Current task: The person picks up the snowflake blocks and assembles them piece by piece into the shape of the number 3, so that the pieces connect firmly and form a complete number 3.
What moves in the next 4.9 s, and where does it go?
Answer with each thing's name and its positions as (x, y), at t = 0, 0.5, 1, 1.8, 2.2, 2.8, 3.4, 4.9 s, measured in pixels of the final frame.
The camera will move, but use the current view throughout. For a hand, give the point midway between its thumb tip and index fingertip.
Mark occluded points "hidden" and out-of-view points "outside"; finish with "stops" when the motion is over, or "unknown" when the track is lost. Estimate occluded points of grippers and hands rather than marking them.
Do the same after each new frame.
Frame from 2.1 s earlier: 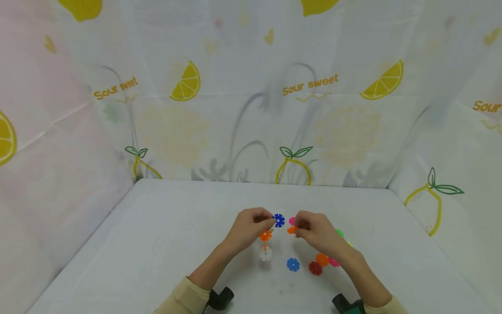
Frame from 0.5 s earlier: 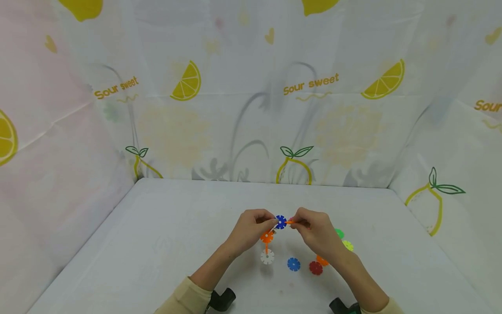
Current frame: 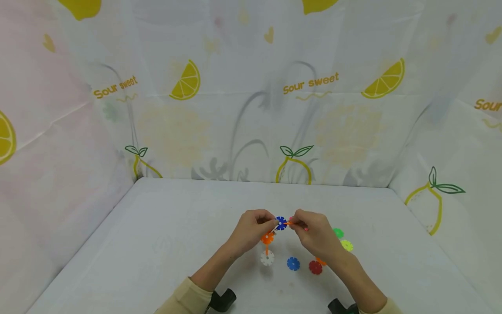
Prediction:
pink snowflake block: hidden hidden hidden (305, 228) (305, 230) (305, 235) (299, 229) (295, 223)
right hand: (286, 228) (285, 225) (288, 224) (298, 229) (300, 232) (300, 237) (296, 232) (290, 224)

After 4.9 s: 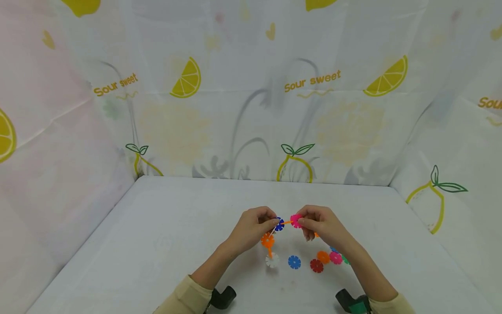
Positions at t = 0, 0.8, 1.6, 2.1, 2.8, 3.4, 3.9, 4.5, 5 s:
orange snowflake block: (287, 222) (284, 225) (285, 223) (280, 229) (275, 228) stops
pink snowflake block: (296, 222) (293, 223) (292, 217) (287, 222) (283, 221) stops
right hand: (292, 223) (288, 226) (291, 218) (285, 223) (286, 228) (287, 260) (288, 265) (283, 263) (286, 258)

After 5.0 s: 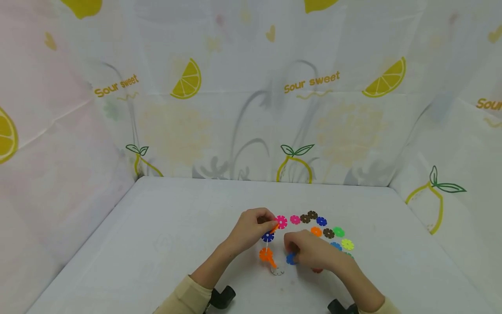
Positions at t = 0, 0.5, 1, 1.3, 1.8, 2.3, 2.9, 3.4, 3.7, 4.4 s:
light blue snowflake block: (291, 258) (288, 235) (291, 222) (291, 218) (293, 220) (292, 220) (290, 220) stops
right hand: (286, 258) (284, 237) (287, 224) (288, 223) (288, 223) (287, 223) (289, 221) (305, 219) (309, 226) (311, 234)

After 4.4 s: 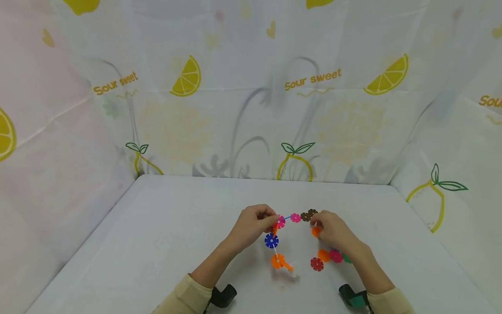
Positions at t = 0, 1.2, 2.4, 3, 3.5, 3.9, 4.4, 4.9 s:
orange snowflake block: (316, 231) (310, 223) (299, 217) (297, 219) (296, 220) (295, 223) (294, 222) (294, 214)
right hand: (312, 233) (306, 224) (293, 216) (291, 219) (290, 222) (290, 223) (289, 221) (293, 215)

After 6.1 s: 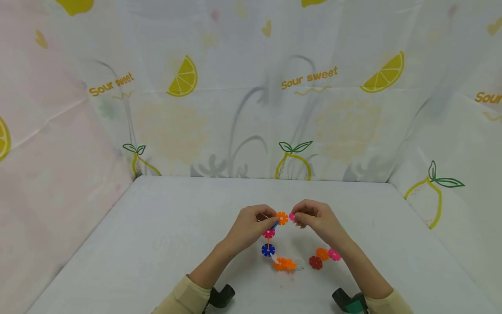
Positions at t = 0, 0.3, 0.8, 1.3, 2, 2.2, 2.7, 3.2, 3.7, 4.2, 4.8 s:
brown snowflake block: hidden hidden (325, 228) (324, 230) (317, 233) (317, 234) (310, 232) (302, 220) (295, 216) stops
right hand: (289, 216) (299, 215) (320, 228) (321, 232) (316, 236) (316, 236) (310, 235) (299, 223) (291, 220) (288, 220) (287, 220)

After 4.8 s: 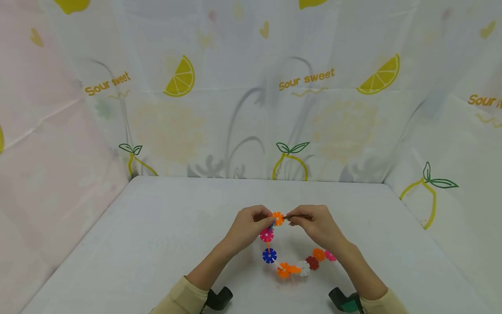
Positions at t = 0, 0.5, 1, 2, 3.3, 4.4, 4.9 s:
right hand: (284, 220) (284, 222) (284, 222) (283, 222) (283, 221) (323, 229) (326, 233)

